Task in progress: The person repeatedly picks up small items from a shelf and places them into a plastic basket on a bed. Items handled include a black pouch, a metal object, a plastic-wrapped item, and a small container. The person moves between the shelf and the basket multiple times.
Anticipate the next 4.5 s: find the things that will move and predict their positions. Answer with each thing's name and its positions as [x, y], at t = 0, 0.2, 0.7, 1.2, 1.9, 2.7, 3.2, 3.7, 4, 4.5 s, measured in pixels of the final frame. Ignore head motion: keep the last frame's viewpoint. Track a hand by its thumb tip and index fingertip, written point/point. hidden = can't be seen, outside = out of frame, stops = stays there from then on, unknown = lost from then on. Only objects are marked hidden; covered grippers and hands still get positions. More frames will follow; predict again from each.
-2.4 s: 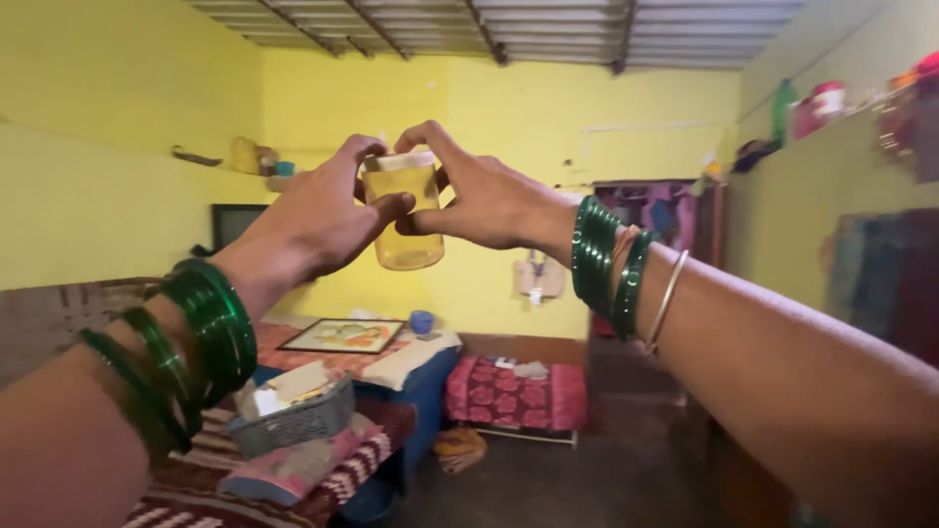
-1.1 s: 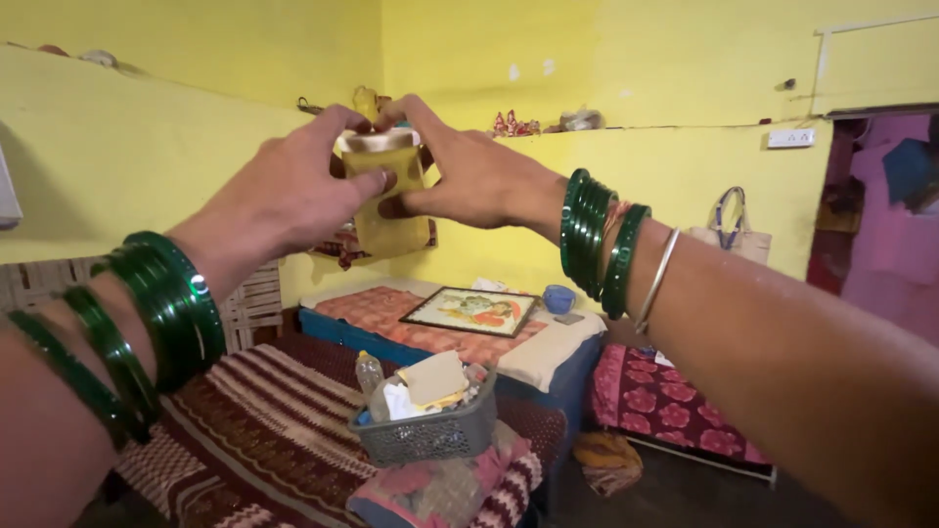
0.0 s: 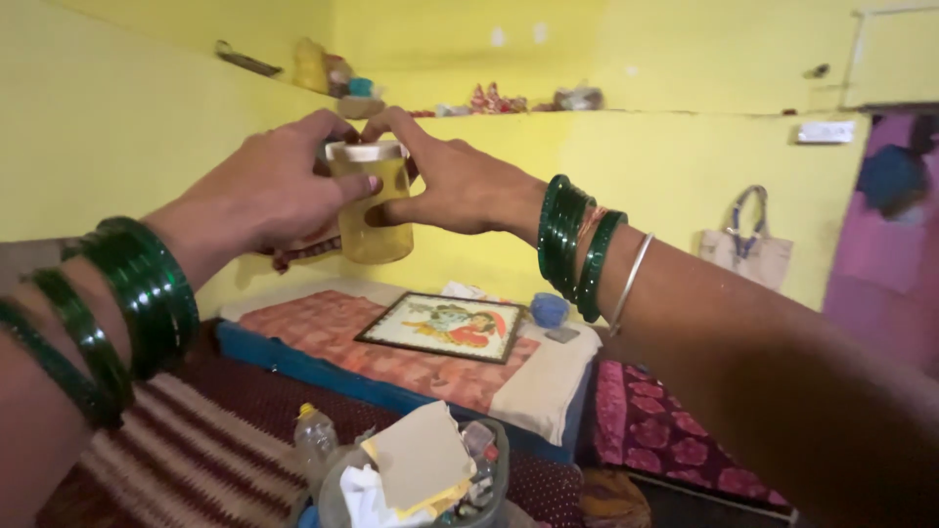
yellow plastic jar with white lid: [371, 202] [364, 194] [368, 206] [303, 210] [286, 277] [349, 404] [361, 436] [367, 444] [355, 444] [342, 454]
left hand: [368, 184]/[340, 135] [359, 177]/[343, 136] [359, 193]/[357, 164] [295, 197]/[293, 161] [281, 268]/[287, 242] [352, 406]/[356, 381] [365, 443]/[373, 417] [373, 460]/[387, 428] [361, 465]/[380, 440] [338, 464]/[355, 438]
right hand: [376, 222]/[374, 136] [362, 209]/[370, 135] [356, 221]/[372, 161] [291, 224]/[307, 164] [276, 287]/[294, 247] [334, 425]/[357, 389] [347, 449]/[374, 425] [352, 453]/[367, 444] [348, 444]/[360, 428] [334, 467]/[350, 442]

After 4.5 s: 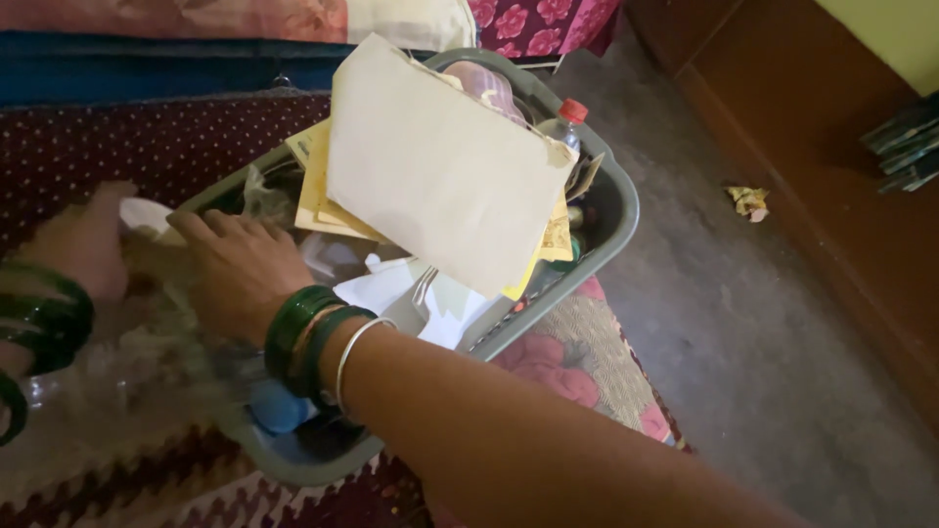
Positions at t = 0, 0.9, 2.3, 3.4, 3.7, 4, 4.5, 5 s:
yellow plastic jar with white lid: [150, 246] [192, 200] [201, 200] [202, 213] [205, 210] [209, 207] [215, 201] [224, 189]
left hand: [129, 262]/[110, 192] [170, 206]/[168, 163] [187, 169]/[207, 184] [205, 198]/[200, 201] [222, 201]/[226, 185] [213, 198]/[198, 159] [228, 215]/[230, 182] [234, 192]/[209, 159]
right hand: [201, 288]/[175, 217] [208, 278]/[208, 230] [200, 201]/[192, 161] [210, 201]/[216, 174] [262, 230]/[248, 209] [229, 221]/[224, 189] [221, 218]/[214, 199] [229, 209]/[209, 176]

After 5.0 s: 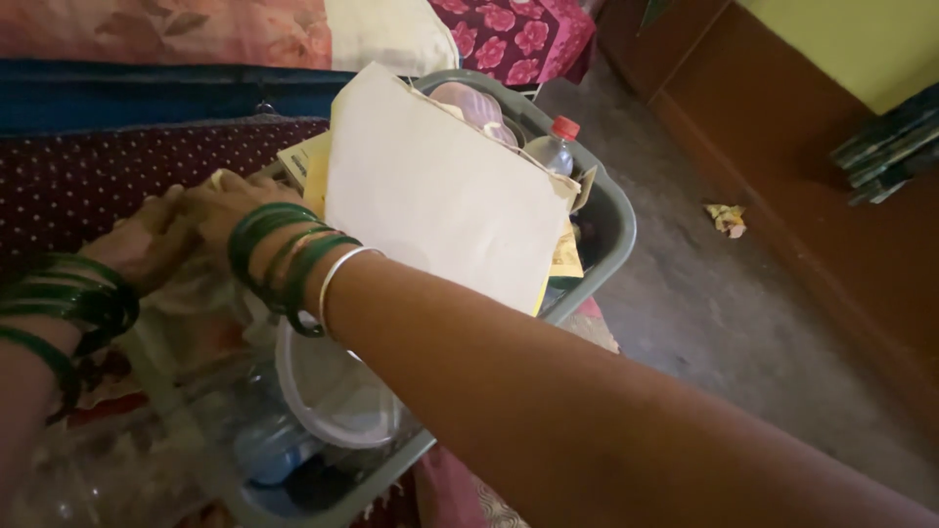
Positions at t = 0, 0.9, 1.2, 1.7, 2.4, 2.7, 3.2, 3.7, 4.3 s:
yellow plastic jar with white lid: [198, 213] [225, 204] [225, 204] [225, 204] [225, 204] [225, 204] [225, 204] hidden hidden
left hand: [209, 217]/[183, 184] [204, 113]/[182, 22] outside unknown
right hand: [204, 234]/[182, 200] [232, 96]/[228, 51] outside unknown

